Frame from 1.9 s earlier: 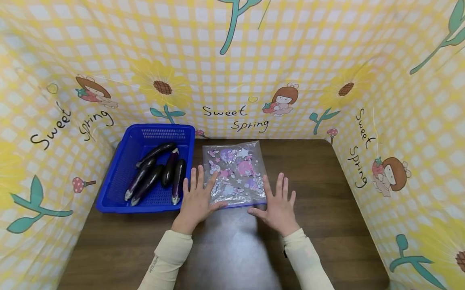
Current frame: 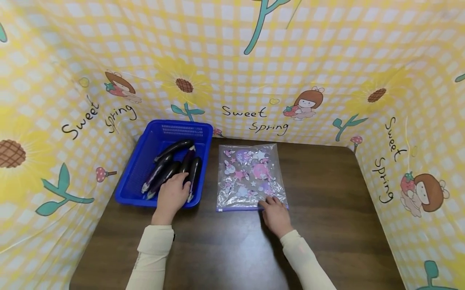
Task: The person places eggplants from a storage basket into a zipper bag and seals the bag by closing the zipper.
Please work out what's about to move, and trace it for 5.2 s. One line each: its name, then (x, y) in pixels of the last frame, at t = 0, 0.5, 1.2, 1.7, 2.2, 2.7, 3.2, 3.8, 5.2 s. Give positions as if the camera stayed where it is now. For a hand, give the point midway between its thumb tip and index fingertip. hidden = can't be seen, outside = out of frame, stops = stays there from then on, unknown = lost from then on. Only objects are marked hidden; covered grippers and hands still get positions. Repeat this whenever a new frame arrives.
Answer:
clear zipper bag with pink cartoon print: (251, 177) (251, 175) (259, 170) (258, 170) (257, 171) (256, 170) (254, 169) (258, 171) (254, 173)
dark purple eggplant: (194, 176) (196, 172) (194, 172) (190, 169) (191, 171) (211, 187) (238, 206) (233, 205) (238, 178)
left hand: (183, 176) (188, 179) (184, 177) (178, 171) (180, 178) (197, 193) (222, 207) (218, 209) (220, 201)
right hand: (254, 206) (259, 203) (274, 177) (270, 176) (269, 177) (267, 177) (265, 178) (260, 182) (250, 195)

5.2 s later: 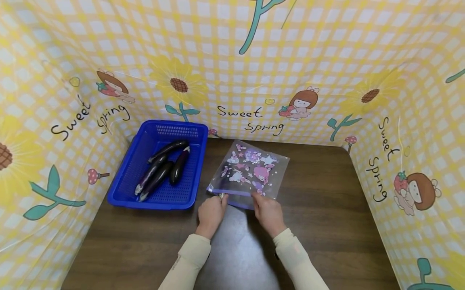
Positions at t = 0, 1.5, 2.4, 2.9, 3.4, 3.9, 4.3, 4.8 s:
dark purple eggplant: (156, 180) (156, 180) (160, 176) (166, 178) (163, 173) (169, 174) (187, 183) (208, 209)
left hand: (216, 202) (214, 199) (146, 182) (148, 193) (151, 184) (150, 181) (165, 189) (183, 208)

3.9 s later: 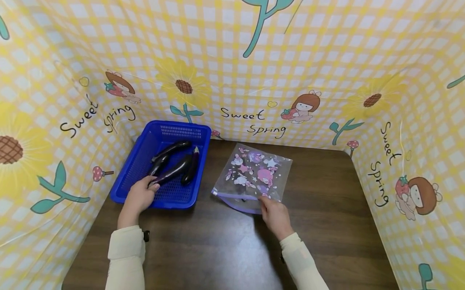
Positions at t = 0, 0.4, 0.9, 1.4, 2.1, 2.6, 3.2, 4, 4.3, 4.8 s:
dark purple eggplant: (172, 173) (189, 182) (209, 209) (216, 214) (222, 218) (220, 210) (225, 202) (234, 184) (236, 179) hidden
left hand: (153, 180) (167, 187) (185, 207) (195, 215) (202, 218) (200, 216) (208, 219) (219, 207) (218, 202) (222, 196)

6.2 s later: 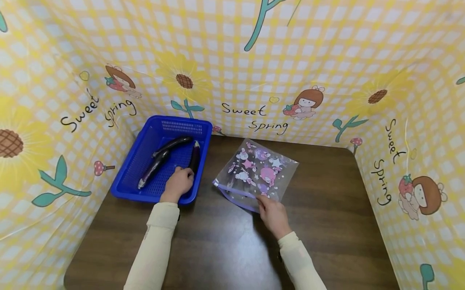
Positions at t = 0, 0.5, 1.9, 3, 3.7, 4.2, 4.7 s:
dark purple eggplant: (194, 160) (191, 161) (184, 174) (179, 177) (178, 183) (177, 188) (176, 183)
left hand: (187, 174) (188, 171) (169, 161) (159, 167) (159, 175) (160, 186) (159, 181)

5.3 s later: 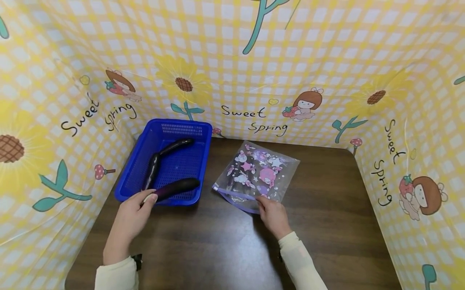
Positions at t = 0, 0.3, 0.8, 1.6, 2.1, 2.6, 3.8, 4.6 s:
dark purple eggplant: (174, 188) (194, 198) (229, 215) (243, 215) (241, 217) (244, 207) (245, 187) (248, 183)
left hand: (150, 191) (168, 198) (206, 213) (226, 224) (227, 235) (231, 222) (224, 207) (225, 200)

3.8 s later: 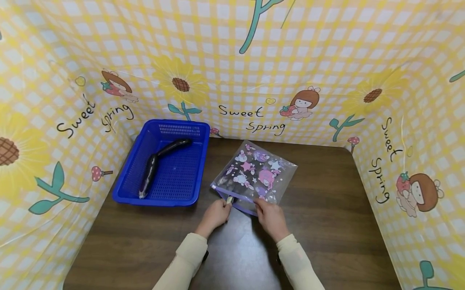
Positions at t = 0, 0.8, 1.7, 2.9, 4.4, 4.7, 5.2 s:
dark purple eggplant: (150, 175) (150, 175) (150, 175) (147, 166) (157, 170) (160, 165) (164, 166)
left hand: (222, 207) (224, 200) (214, 192) (144, 173) (151, 182) (149, 172) (152, 168)

